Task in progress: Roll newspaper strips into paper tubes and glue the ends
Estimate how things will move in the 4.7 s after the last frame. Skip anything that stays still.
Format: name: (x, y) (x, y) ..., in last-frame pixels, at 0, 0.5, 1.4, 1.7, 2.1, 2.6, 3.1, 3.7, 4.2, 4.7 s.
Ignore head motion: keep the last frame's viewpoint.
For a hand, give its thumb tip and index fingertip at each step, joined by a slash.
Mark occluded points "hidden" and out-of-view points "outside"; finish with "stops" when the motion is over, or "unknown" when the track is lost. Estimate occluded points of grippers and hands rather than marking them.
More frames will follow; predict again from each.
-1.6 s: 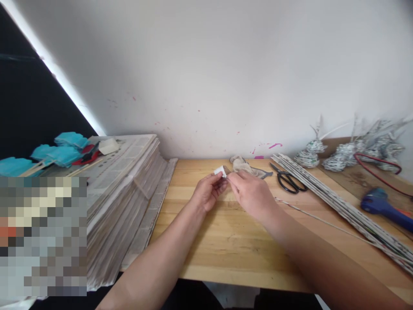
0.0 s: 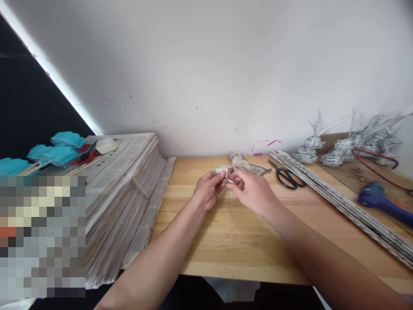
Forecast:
rolled newspaper tube: (228, 180) (304, 219) (226, 179) (231, 183) (228, 183) (228, 183) (303, 222) (224, 178) (231, 183) (230, 186)
left hand: (226, 172)/(224, 173) (226, 171)/(223, 174) (222, 171)/(222, 172) (221, 171)/(221, 172) (221, 170)/(222, 172) (220, 171)/(221, 172) (211, 167)/(219, 171) (220, 170)/(219, 173) stops
right hand: (230, 183)/(230, 182) (230, 184)/(231, 186) (232, 183)/(230, 193) (229, 186)/(230, 187) (231, 183)/(231, 192) (232, 182)/(231, 191) (231, 184)/(231, 187) (233, 184)/(232, 191) (230, 187)/(230, 186) (229, 188)/(230, 186)

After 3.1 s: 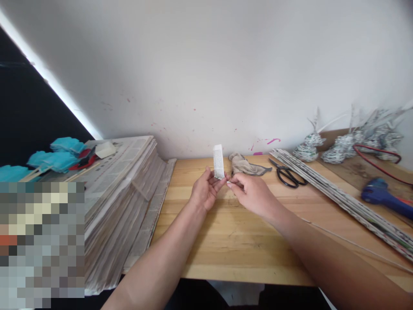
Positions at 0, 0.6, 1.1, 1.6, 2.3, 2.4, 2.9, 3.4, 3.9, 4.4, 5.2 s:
rolled newspaper tube: (305, 221) (223, 179) (230, 184) (230, 186) (231, 187) (227, 183) (228, 186) (257, 209) (225, 182) (294, 216) (228, 187)
left hand: (211, 168)/(219, 171) (219, 171)/(219, 173) stops

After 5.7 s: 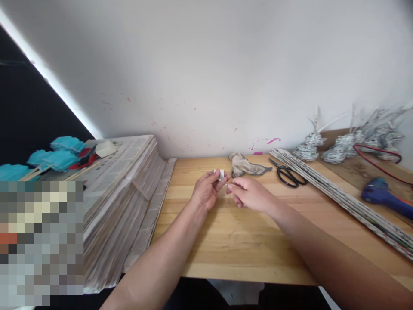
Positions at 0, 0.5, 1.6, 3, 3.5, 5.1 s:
rolled newspaper tube: (226, 181) (224, 179) (225, 180) (226, 170) outside outside
blue hot glue gun: (384, 195) (384, 195) (384, 195) (384, 195) (384, 195) outside
left hand: (220, 171)/(220, 172) (218, 171)/(218, 172) (218, 168)/(221, 171) (229, 173)/(231, 171) (246, 189)/(248, 186) (375, 283)/(352, 259)
right hand: (228, 186)/(229, 193) (228, 186)/(228, 194) (229, 182)/(229, 193) (235, 175)/(230, 174) (263, 207)/(247, 189) outside

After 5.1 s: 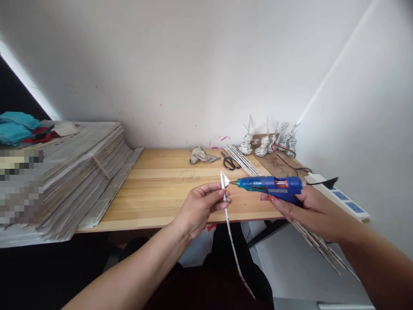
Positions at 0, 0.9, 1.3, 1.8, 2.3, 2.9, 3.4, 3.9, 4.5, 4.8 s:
rolled newspaper tube: (231, 239) (231, 240) (230, 239) (231, 239) (228, 239) (227, 232) (217, 229) (225, 233) (231, 233) (229, 232)
blue hot glue gun: (274, 186) (268, 186) (268, 186) (269, 189) (266, 190) (279, 172) (280, 167) (275, 171) (265, 180) (269, 174)
left hand: (226, 191)/(227, 188) (227, 194)/(229, 190) (227, 194)/(228, 190) (227, 193)/(227, 190) (226, 193)/(226, 190) (219, 188)/(219, 184) (212, 185)/(213, 183) (222, 188)/(223, 185) (231, 192)/(231, 188) (229, 191)/(229, 188)
right hand: (272, 202)/(263, 197) (267, 203)/(270, 207) (266, 203)/(266, 205) (268, 209)/(262, 206) (265, 203)/(256, 194) (282, 176)/(285, 169) (281, 171)/(284, 168) unknown

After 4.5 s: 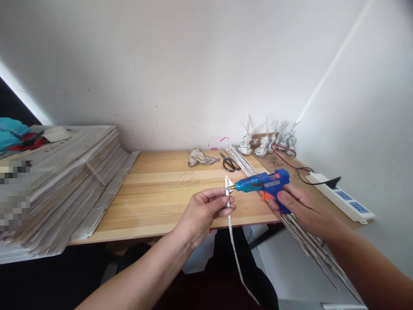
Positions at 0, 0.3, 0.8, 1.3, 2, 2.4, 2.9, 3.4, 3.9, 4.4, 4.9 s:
rolled newspaper tube: (233, 244) (231, 242) (230, 241) (228, 240) (226, 239) (219, 237) (211, 240) (207, 237) (206, 237) (217, 235) (231, 246)
blue hot glue gun: (268, 184) (272, 178) (264, 183) (279, 173) (276, 176) stops
left hand: (232, 198)/(231, 193) (229, 197)/(229, 193) (228, 196)/(228, 192) (225, 197)/(223, 192) (222, 195)/(221, 192) (210, 189)/(213, 184) (204, 192)/(208, 187) (201, 189)/(204, 185) (197, 186)/(199, 181) (196, 188)/(201, 179) (188, 182)/(192, 181)
right hand: (275, 192)/(276, 207) (280, 185)/(280, 201) (271, 191)/(273, 206) (282, 177)/(277, 170) (274, 181)/(273, 174) (213, 200)/(208, 181) (207, 186)/(203, 184) (201, 188)/(199, 186) (200, 198)/(186, 184) (203, 194)/(189, 180) (203, 198)/(197, 184)

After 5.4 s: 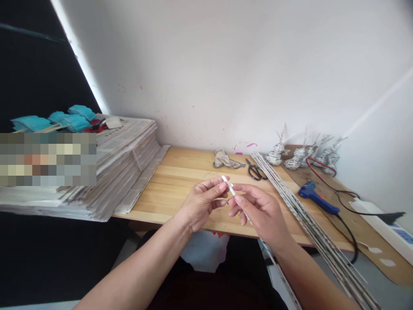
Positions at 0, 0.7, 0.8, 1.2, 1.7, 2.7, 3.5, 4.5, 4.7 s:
rolled newspaper tube: (261, 240) (259, 242) (260, 240) (251, 233) (248, 228) (247, 212) (289, 183) hidden hidden
bundle of newspaper tubes: (299, 212) (299, 212) (299, 212) (299, 212) (299, 212) (299, 212) (299, 212) (297, 195) (300, 192)
left hand: (226, 185)/(229, 182) (230, 190)/(233, 189) (230, 191)/(232, 191) (228, 186)/(228, 189) (230, 188)/(230, 192) (191, 163)/(191, 159) (160, 181)/(159, 176) (165, 190)/(163, 188) (162, 189)/(161, 186)
right hand: (238, 198)/(232, 188) (233, 196)/(232, 205) (233, 196)/(229, 205) (233, 198)/(228, 205) (233, 196)/(228, 207) (263, 224)/(259, 235) (286, 181)/(286, 184) (288, 190)/(288, 187) (290, 187)/(289, 184)

